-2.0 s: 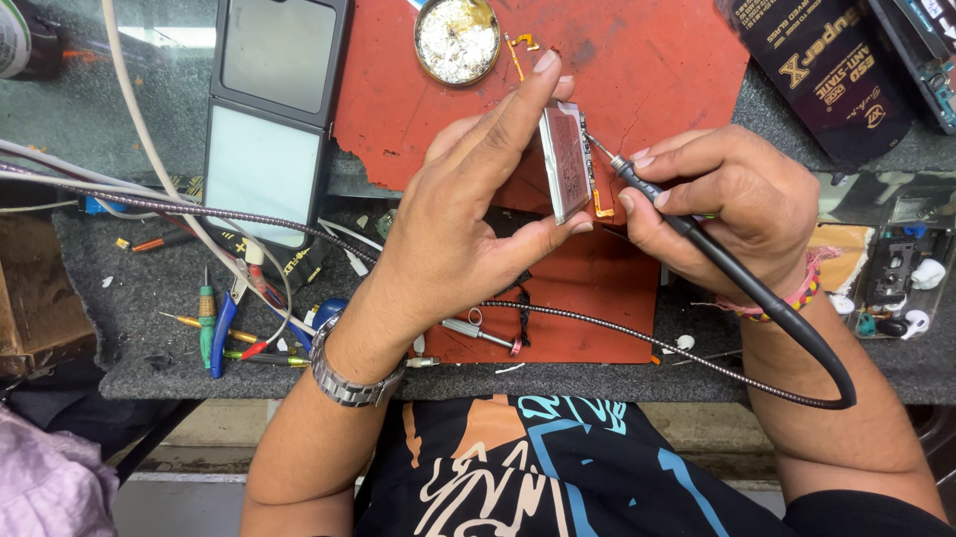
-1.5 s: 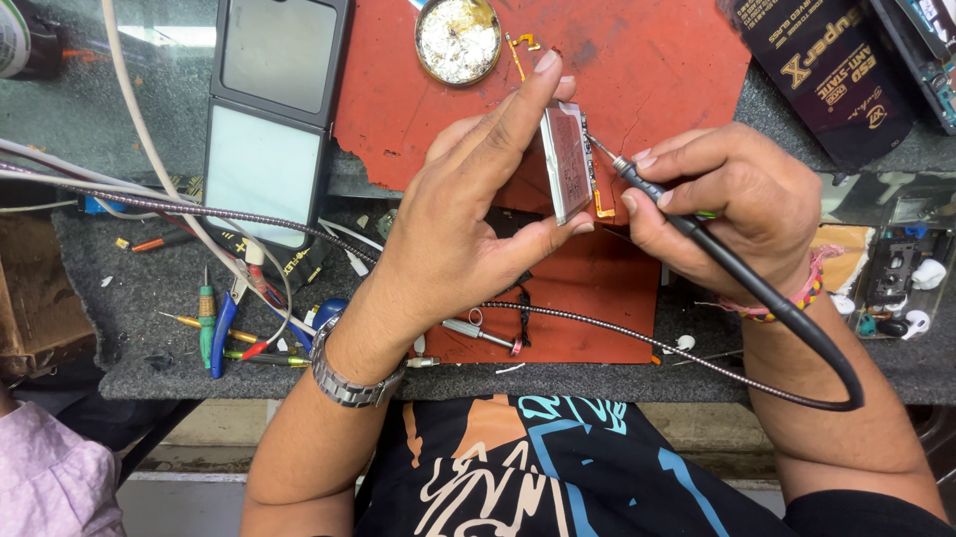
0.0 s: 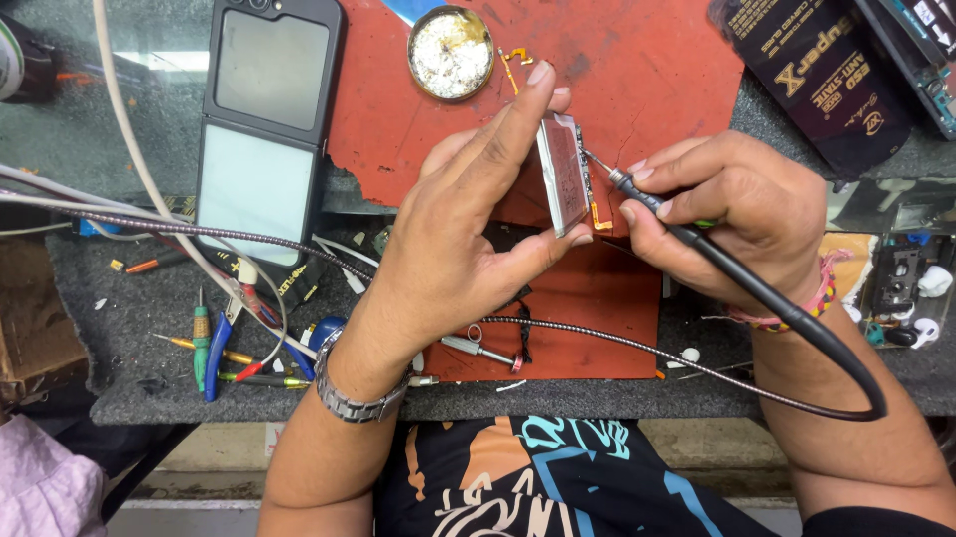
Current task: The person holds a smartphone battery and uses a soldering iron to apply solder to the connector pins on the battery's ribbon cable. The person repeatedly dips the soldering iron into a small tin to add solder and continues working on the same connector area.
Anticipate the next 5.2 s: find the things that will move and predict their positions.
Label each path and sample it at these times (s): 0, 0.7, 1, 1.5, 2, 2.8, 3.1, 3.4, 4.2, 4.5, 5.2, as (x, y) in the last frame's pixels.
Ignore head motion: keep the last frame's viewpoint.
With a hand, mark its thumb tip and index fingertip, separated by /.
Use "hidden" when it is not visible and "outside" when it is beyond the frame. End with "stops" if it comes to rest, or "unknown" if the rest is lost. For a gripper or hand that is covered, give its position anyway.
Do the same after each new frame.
black soldering iron: (702, 245) (700, 239) (702, 236) (705, 232) (703, 240) (707, 230) (708, 229) (706, 234) (724, 207) (720, 208) (703, 226)
left hand: (582, 241)/(534, 89) (583, 236)/(512, 72) (583, 239)/(536, 89) (582, 240)/(533, 94) (578, 238)/(535, 93) (583, 241)/(538, 94) (580, 240)/(536, 95) (579, 239)/(533, 94) stops
right hand: (625, 208)/(677, 213) (629, 203)/(679, 210) (628, 205)/(682, 211) (631, 203)/(677, 204) (625, 206)/(673, 210) (631, 199)/(681, 203) (630, 197)/(682, 204) (628, 202)/(674, 203) (651, 182)/(697, 183) (648, 183)/(692, 185) (623, 191)/(673, 189)

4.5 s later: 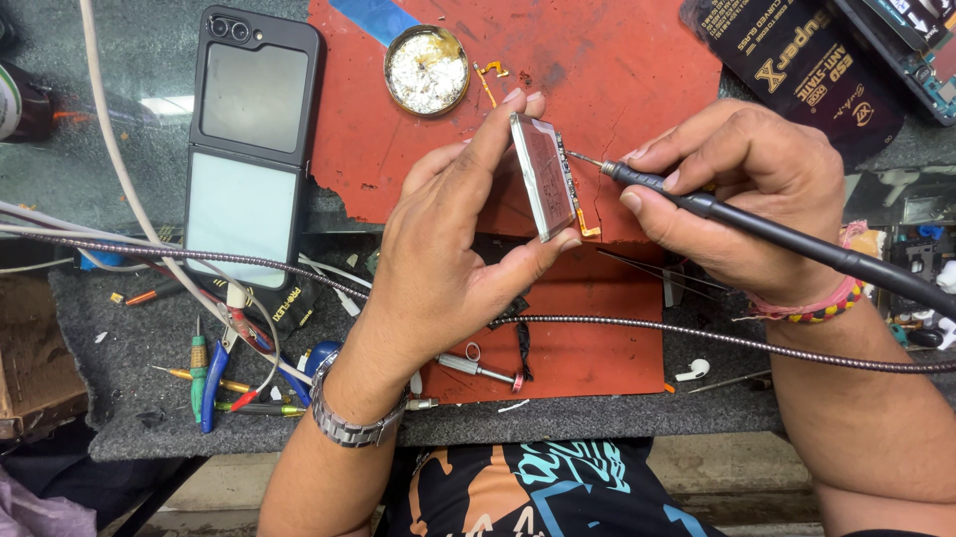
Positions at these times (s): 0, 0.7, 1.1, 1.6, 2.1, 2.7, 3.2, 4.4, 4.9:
smartphone battery with orange ribbon cable: (544, 178) (543, 177) (542, 177) (544, 177) (545, 176) (544, 173) (539, 175) (535, 225) (523, 192)
black soldering iron: (714, 210) (698, 230) (701, 224) (706, 221) (707, 220) (715, 215) (752, 177) (770, 181) (790, 175)
left hand: (572, 250)/(505, 104) (573, 249)/(507, 103) (574, 250)/(508, 105) (571, 252)/(510, 97) (576, 248)/(510, 98) (574, 247)/(507, 104) (574, 235)/(490, 89) (553, 295)/(480, 152) (553, 247)/(469, 128)
right hand: (639, 190)/(684, 189) (614, 199)/(665, 194) (623, 201)/(671, 198) (622, 198)/(670, 195) (629, 198)/(679, 198) (639, 189)/(686, 191) (684, 150)/(737, 133) (714, 181)/(715, 150) (764, 163)/(722, 126)

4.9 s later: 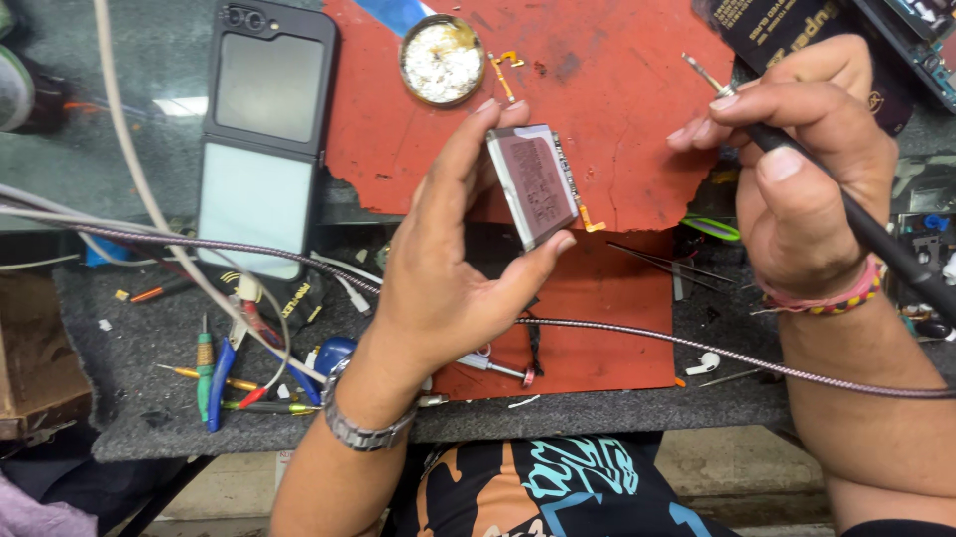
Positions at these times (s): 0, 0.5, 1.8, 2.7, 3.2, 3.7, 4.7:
smartphone battery with orange ribbon cable: (533, 185) (552, 172) (561, 168) stops
black soldering iron: (801, 164) (675, 70) (630, 63) (632, 57) (674, 34) (646, 56) (662, 37)
small round solder tin: (442, 60) (442, 60) (442, 60) (442, 60) outside (458, 14) (458, 14)
left hand: (563, 241)/(481, 119) (584, 223)/(506, 106) (602, 226)/(517, 98) (601, 228)/(522, 103) (601, 227)/(523, 104) unknown
right hand: (776, 151)/(731, 117) (620, 72)/(638, 43) (577, 64)/(588, 55) (576, 50)/(590, 40) (615, 18)/(631, 24) (591, 42)/(607, 36) (605, 37)/(612, 32)

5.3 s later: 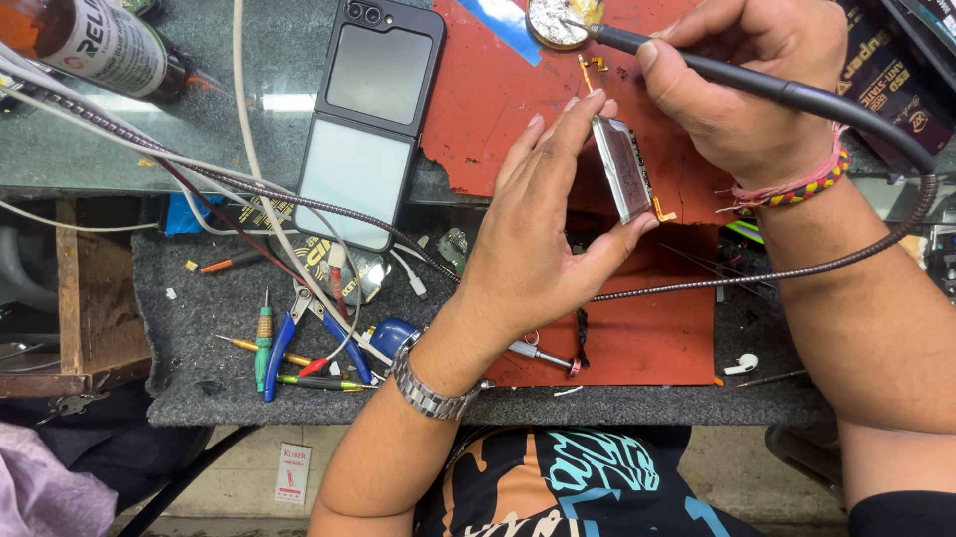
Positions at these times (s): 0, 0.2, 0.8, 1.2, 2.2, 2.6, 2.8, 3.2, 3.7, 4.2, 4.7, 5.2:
smartphone battery with orange ribbon cable: (621, 169) (623, 168) (621, 169) (621, 169) (608, 178) (605, 188) stops
black soldering iron: (708, 67) (714, 55) (705, 75) (704, 86) (809, 171) (777, 227) (768, 233) stops
left hand: (649, 228)/(591, 107) (649, 228)/(591, 106) (650, 229)/(592, 106) (650, 228)/(591, 107) (634, 235)/(574, 113) (630, 247)/(569, 122) (629, 252)/(566, 125) (631, 252)/(567, 126) (629, 253)/(564, 124) (631, 254)/(565, 126) (629, 253)/(567, 118) (633, 256)/(572, 114)
right hand: (666, 52)/(674, 52) (664, 44)/(668, 50) (656, 61)/(664, 61) (657, 67)/(664, 69) (790, 167)/(817, 155) (730, 218)/(762, 207) (718, 222)/(754, 211) (713, 227)/(756, 218) (708, 231)/(744, 219) (711, 234)/(746, 219) (718, 223)/(755, 217) (719, 225)/(756, 219)

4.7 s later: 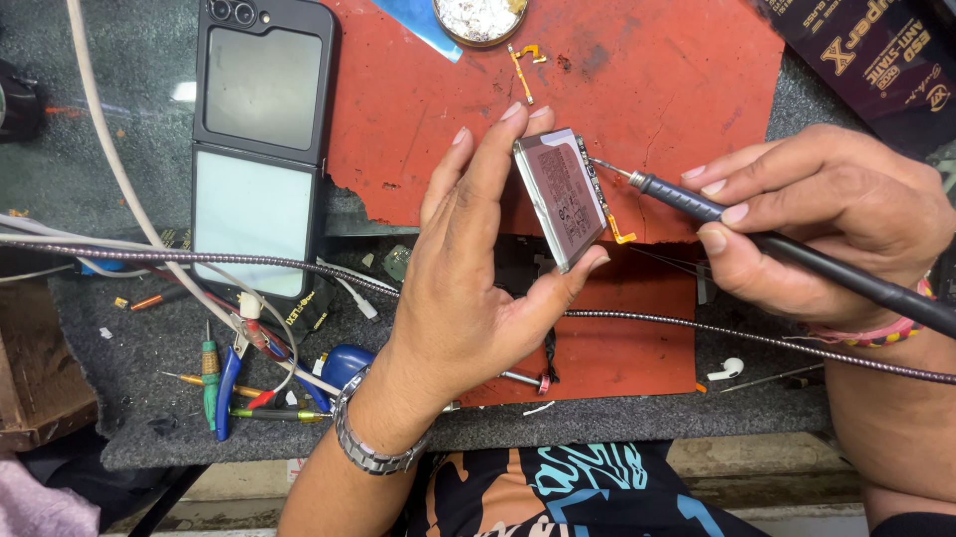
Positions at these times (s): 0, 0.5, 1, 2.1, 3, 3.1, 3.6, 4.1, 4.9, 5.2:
black soldering iron: (754, 234) (751, 235) (753, 235) (754, 220) (753, 230) (756, 230) (758, 227) (766, 217) stops
right hand: (699, 219)/(740, 213) (700, 221)/(741, 215) (702, 224)/(743, 214) (705, 215)/(738, 200) (694, 222)/(733, 207) (698, 219)/(737, 208) (703, 228)/(736, 209) (710, 213)/(748, 200) (713, 204)/(747, 194) (713, 203)/(748, 192)

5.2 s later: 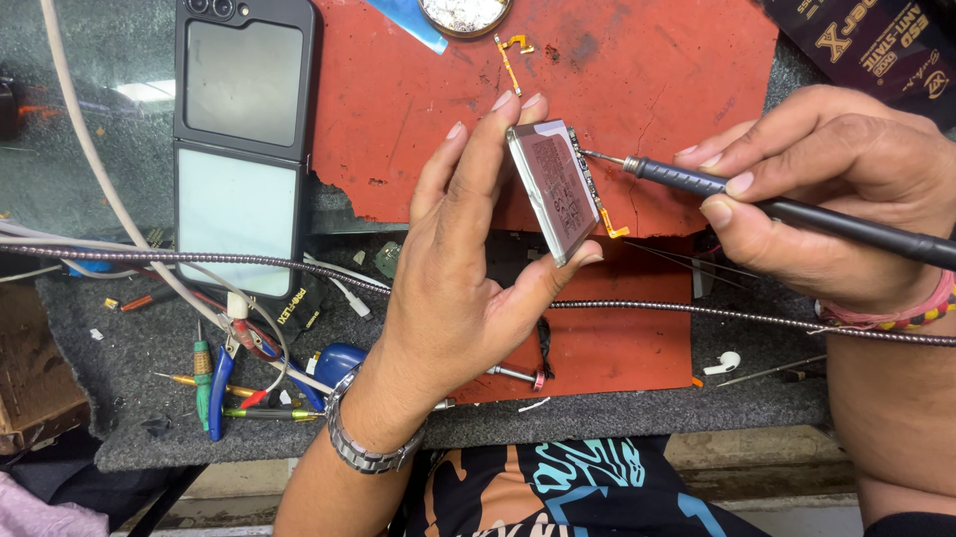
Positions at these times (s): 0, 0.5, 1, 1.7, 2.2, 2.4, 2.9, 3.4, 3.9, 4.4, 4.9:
smartphone battery with orange ribbon cable: (554, 189) (552, 190) (554, 191) (551, 190) (553, 191) (552, 190) (551, 191) (550, 192) (549, 192) (546, 189) (557, 161)
black soldering iron: (762, 206) (753, 218) (753, 217) (742, 232) (750, 218) (751, 216) (750, 218) (753, 211) (759, 208) (763, 177) (790, 121)
left hand: (595, 260)/(503, 102) (595, 259)/(502, 102) (594, 260)/(504, 103) (592, 258)/(499, 100) (594, 259)/(501, 100) (592, 258)/(499, 99) (593, 258)/(499, 99) (592, 261)/(498, 102) (592, 263)/(497, 103) (589, 255)/(491, 106) (601, 227)/(502, 83)
right hand: (708, 195)/(743, 184) (694, 206)/(737, 196) (694, 209)/(733, 197) (682, 226)/(719, 209) (698, 205)/(735, 197) (699, 206)/(735, 197) (696, 207)/(736, 195) (712, 205)/(749, 192) (721, 201)/(759, 188) (715, 177)/(746, 161) (744, 113)/(788, 88)

